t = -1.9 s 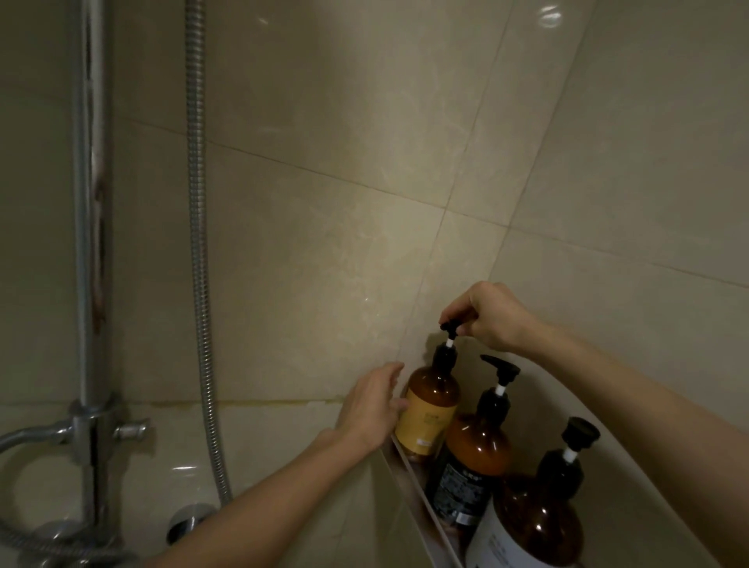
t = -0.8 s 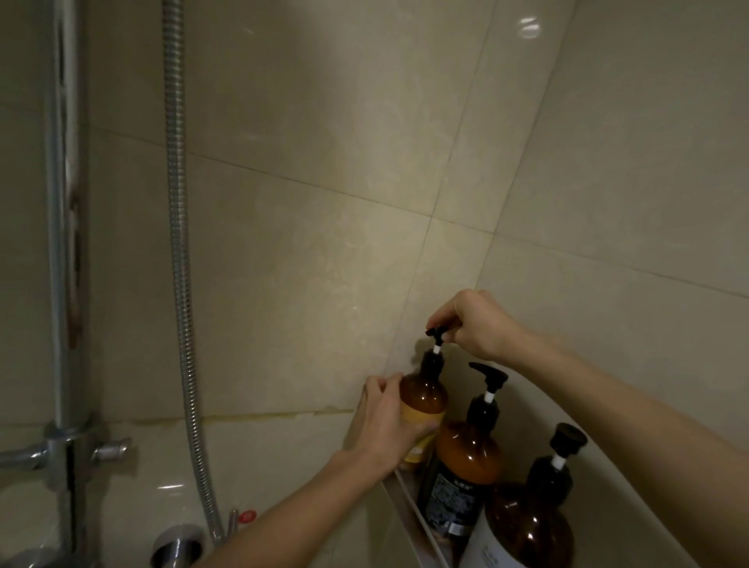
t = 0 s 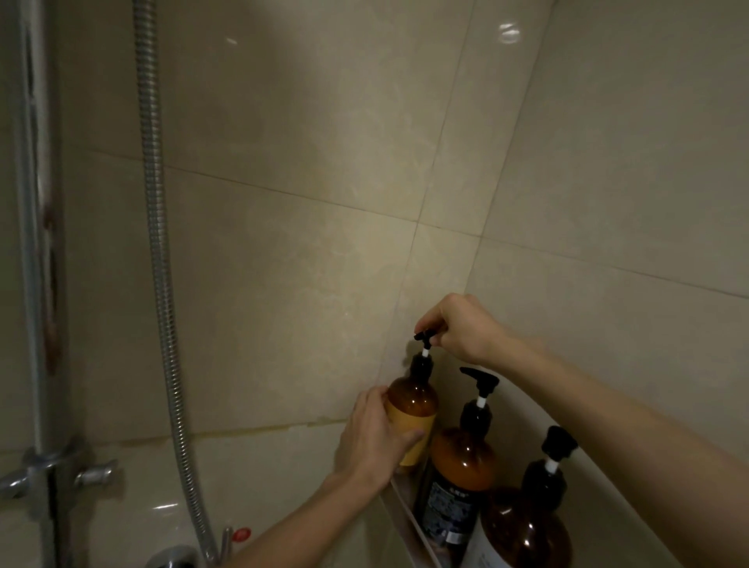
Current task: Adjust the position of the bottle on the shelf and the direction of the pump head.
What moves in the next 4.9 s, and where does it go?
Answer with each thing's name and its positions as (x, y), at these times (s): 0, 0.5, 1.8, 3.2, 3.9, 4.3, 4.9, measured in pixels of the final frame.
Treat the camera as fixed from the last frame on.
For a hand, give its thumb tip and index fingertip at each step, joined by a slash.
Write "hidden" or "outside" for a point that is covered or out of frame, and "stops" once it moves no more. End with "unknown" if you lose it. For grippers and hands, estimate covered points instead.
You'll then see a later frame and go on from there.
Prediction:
amber pump bottle with black label: (459, 473) (459, 473) (451, 464) (438, 449) (436, 448) (440, 453) (444, 455)
left hand: (426, 427)/(393, 385) (423, 427)/(396, 383) (460, 494)/(452, 425) (454, 481)/(420, 404) (443, 477)/(419, 403) (438, 474)/(427, 411) (436, 475)/(426, 410)
right hand: (434, 336)/(415, 327) (432, 335)/(414, 327) (474, 379)/(464, 367) (472, 366)/(444, 351) (470, 367)/(442, 350) (475, 370)/(446, 352) (478, 371)/(448, 357)

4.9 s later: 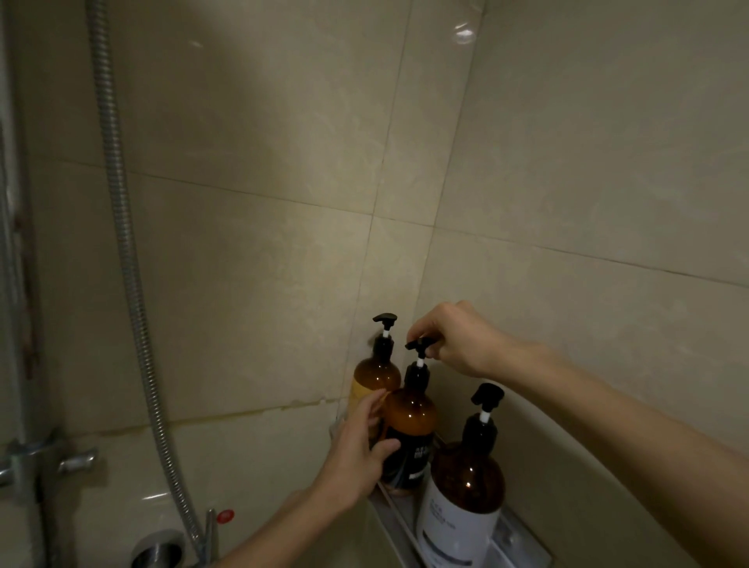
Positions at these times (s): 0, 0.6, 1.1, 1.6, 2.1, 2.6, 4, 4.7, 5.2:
amber pump bottle with white label: (463, 494) (463, 494) (463, 494) (463, 494) (463, 494) (463, 494) (442, 471) (435, 462) (435, 461)
left hand: (397, 441)/(388, 385) (417, 449)/(396, 393) (421, 444)/(376, 377) (407, 440)/(378, 381) (403, 443)/(376, 384) (403, 445)/(375, 382) (446, 501)/(417, 419) (447, 496)/(407, 415) (443, 491)/(407, 411)
right hand: (429, 345)/(403, 335) (428, 343)/(405, 332) (427, 341)/(402, 332) (427, 340)/(403, 332) (421, 341)/(398, 331) (413, 350)/(399, 313) (470, 375)/(444, 360) (459, 371)/(433, 353) (456, 370)/(433, 353)

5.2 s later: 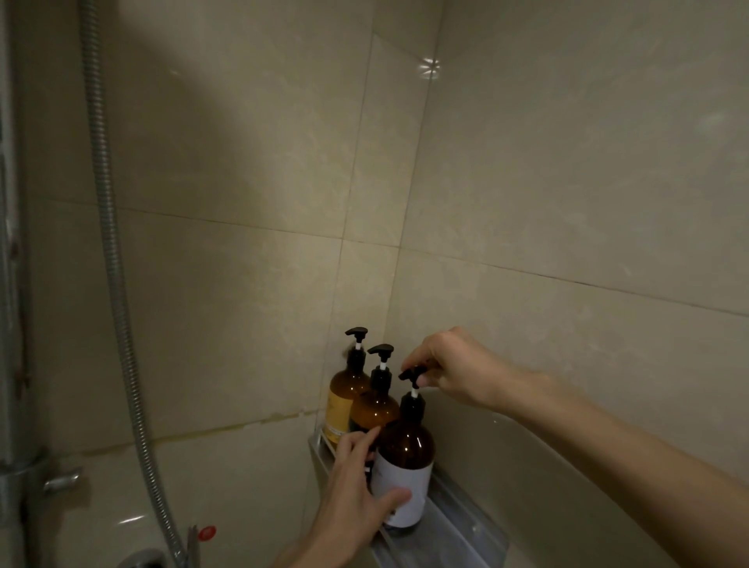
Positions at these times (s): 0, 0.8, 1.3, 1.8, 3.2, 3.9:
left hand: (410, 487)/(378, 417) (372, 445)/(352, 389) (369, 446)/(354, 392) (342, 408)/(323, 371) (340, 400)/(330, 371) (371, 455)/(354, 401)
right hand: (418, 376)/(397, 361) (393, 491)/(414, 429) (393, 492)/(415, 432) (383, 332)/(373, 305) (368, 312)/(374, 289) (384, 506)/(420, 445)

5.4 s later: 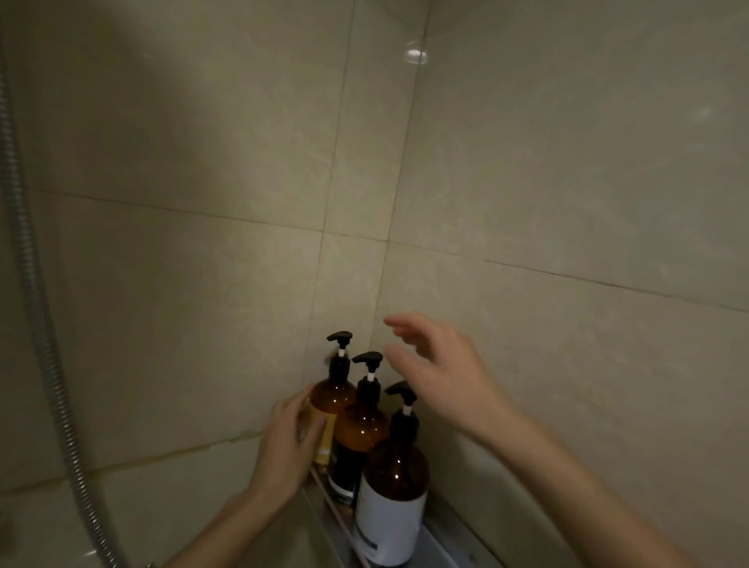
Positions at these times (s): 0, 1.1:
right hand: (381, 341)/(378, 310) (338, 339)/(329, 331)

